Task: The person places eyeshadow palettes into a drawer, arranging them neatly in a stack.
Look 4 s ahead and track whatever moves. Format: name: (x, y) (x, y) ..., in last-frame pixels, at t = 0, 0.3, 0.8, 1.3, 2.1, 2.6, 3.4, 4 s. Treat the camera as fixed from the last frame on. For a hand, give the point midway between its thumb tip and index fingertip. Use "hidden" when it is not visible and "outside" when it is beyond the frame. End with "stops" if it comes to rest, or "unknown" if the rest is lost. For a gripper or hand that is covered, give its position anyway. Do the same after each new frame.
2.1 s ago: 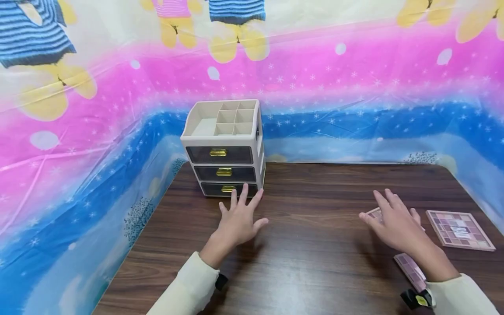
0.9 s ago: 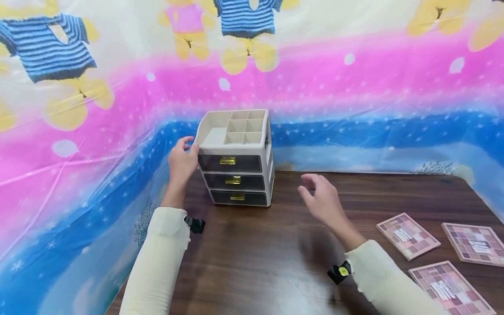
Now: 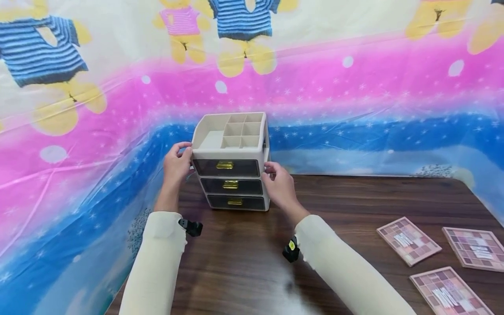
cream three-drawer cosmetic organizer: (232, 161) (232, 161) (242, 162) (259, 164) (297, 165) (317, 166) stops
translucent drawer with gold handle: (226, 167) (227, 167) (237, 169) (257, 171) (296, 173) (316, 174) stops
left hand: (190, 145) (191, 146) (201, 147) (218, 150) (255, 151) (273, 152) stops
right hand: (258, 167) (259, 167) (270, 168) (289, 170) (328, 173) (348, 173) (307, 173) (302, 170)

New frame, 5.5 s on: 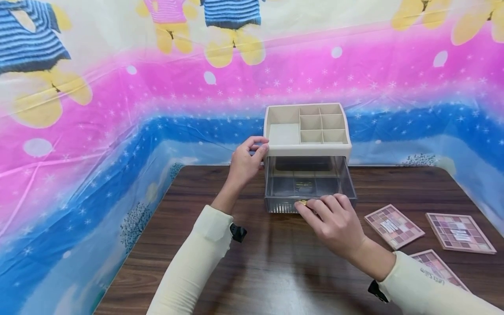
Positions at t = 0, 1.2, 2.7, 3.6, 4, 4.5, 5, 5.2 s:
pink eyeshadow palette: (394, 226) (392, 227) (375, 172) (319, 181) (316, 186) stops
right hand: (295, 201) (368, 209) (352, 169) (303, 183) (321, 175) (371, 196) (399, 254) (402, 263)

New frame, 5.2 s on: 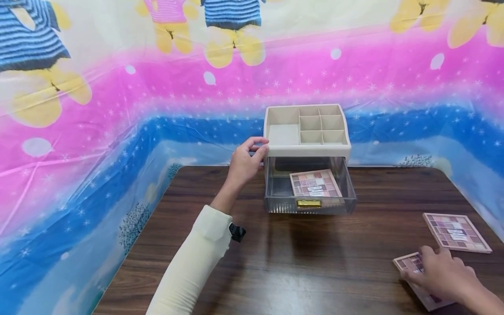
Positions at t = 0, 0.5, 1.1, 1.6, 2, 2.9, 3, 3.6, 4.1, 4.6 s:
pink eyeshadow palette: (429, 280) (426, 277) (423, 250) (394, 186) (342, 172) (317, 182) stops
right hand: (399, 262) (402, 269) (398, 235) (371, 180) (326, 175) (304, 183) (307, 181) (380, 176) (430, 213) (443, 230)

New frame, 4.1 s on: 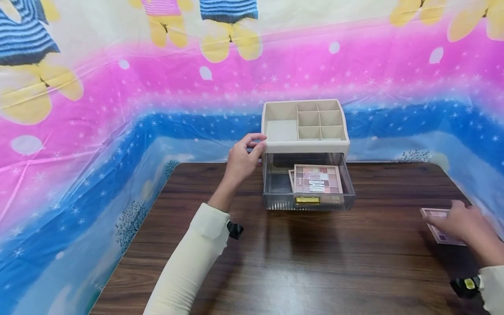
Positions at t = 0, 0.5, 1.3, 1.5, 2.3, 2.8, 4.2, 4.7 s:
pink eyeshadow palette: (450, 226) (449, 225) (427, 193) (409, 178) (326, 173) (317, 177) (317, 173) (317, 173)
right hand: (428, 208) (440, 225) (415, 194) (396, 181) (321, 177) (316, 179) (294, 200) unknown

